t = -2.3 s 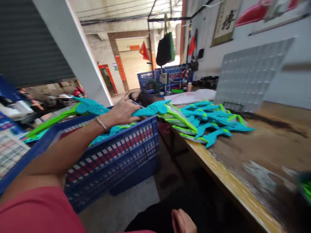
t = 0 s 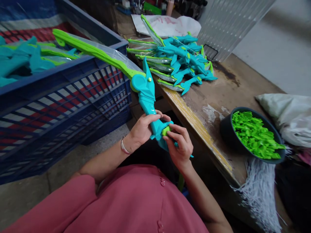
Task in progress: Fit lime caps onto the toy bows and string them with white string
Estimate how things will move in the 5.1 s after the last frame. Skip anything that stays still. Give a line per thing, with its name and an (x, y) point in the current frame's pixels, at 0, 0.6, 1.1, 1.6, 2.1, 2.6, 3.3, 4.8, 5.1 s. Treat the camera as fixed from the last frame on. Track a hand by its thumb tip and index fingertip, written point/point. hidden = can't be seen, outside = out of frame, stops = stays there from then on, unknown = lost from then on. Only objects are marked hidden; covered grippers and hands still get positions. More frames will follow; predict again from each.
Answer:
teal and lime toy bow: (161, 131) (163, 134) (163, 137) (166, 135) (170, 134) (171, 131) (171, 133) (163, 143) (162, 143)
lime plastic cap: (166, 131) (168, 135) (169, 139) (172, 140) (173, 139) (172, 133) (175, 133) hidden hidden
lime plastic cap: hidden hidden hidden hidden hidden hidden (219, 130) (166, 148) (166, 147)
left hand: (161, 116)/(161, 116) (167, 134)/(168, 122) (168, 141)/(163, 129) (169, 137)/(164, 131) (174, 134)/(168, 123) (171, 124)/(168, 122) (170, 127)/(174, 122) (166, 127)/(167, 124) (165, 129)/(166, 125)
right hand: (165, 136)/(166, 134) (164, 138)/(175, 120) (162, 147)/(166, 134) (165, 142)/(171, 135) (226, 122)/(223, 121) (238, 127)/(237, 129) (219, 131)/(220, 127) (169, 146)/(167, 146) (169, 144)/(169, 145)

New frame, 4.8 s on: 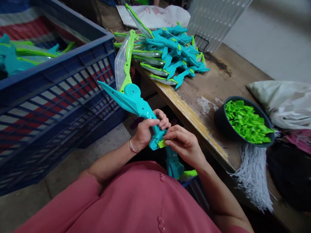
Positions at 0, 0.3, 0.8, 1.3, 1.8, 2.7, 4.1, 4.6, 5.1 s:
teal and lime toy bow: (158, 138) (158, 138) (158, 139) (157, 137) (153, 138) (150, 137) (155, 143) (151, 130) (146, 110)
lime plastic cap: (162, 143) (163, 141) (162, 142) (162, 144) (159, 138) (154, 135) hidden hidden (151, 112)
left hand: (160, 121)/(161, 119) (160, 124)/(161, 120) (159, 125)/(161, 122) (161, 122)/(160, 122) (156, 121)/(154, 121) (150, 119)/(146, 122) (159, 133)/(155, 132) unknown
right hand: (165, 141)/(164, 141) (165, 139)/(166, 140) (165, 140)/(164, 141) (156, 151)/(161, 140) (160, 145)/(157, 138) (150, 143)/(152, 134) (152, 150)/(159, 150) (230, 151)/(228, 151) (245, 163)/(245, 167)

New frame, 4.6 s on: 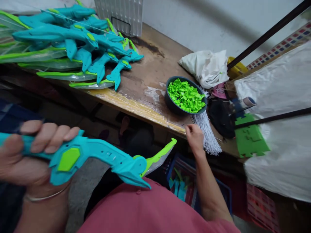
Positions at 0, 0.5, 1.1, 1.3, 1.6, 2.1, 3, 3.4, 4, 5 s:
teal and lime toy bow: (97, 166) (55, 162) (134, 175) (133, 174) (132, 175) (136, 175) (127, 176) (121, 177) (123, 175) (124, 179)
white string: hidden hidden hidden (201, 126) (196, 129) (189, 138) (178, 152) (173, 154) (160, 150) (155, 151)
right hand: (186, 128)/(186, 128) (199, 129)/(200, 131) (203, 128)/(201, 129) (205, 128)/(203, 130) (191, 139)/(189, 137) (160, 155)/(156, 157) (189, 144)/(187, 142) (184, 144)/(182, 143) (180, 133)/(176, 134) (177, 136)/(174, 134)

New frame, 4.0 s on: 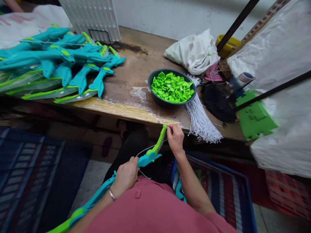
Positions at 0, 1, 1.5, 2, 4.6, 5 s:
teal and lime toy bow: (119, 178) (120, 181) (142, 164) (128, 173) (91, 205) (93, 209)
lime plastic cap: hidden hidden hidden (129, 178) hidden (89, 206)
white string: (152, 147) (149, 149) (161, 151) (161, 157) (121, 193) (48, 202)
left hand: (136, 167)/(137, 164) (139, 170)/(142, 166) (132, 173)/(132, 162) (42, 169)/(57, 166) (66, 195)/(93, 191) (77, 184)/(80, 163)
right hand: (169, 126)/(167, 128) (169, 130)/(166, 128) (179, 141)/(179, 143) (175, 143)/(174, 144) (76, 197)/(63, 197) (66, 180)/(60, 194)

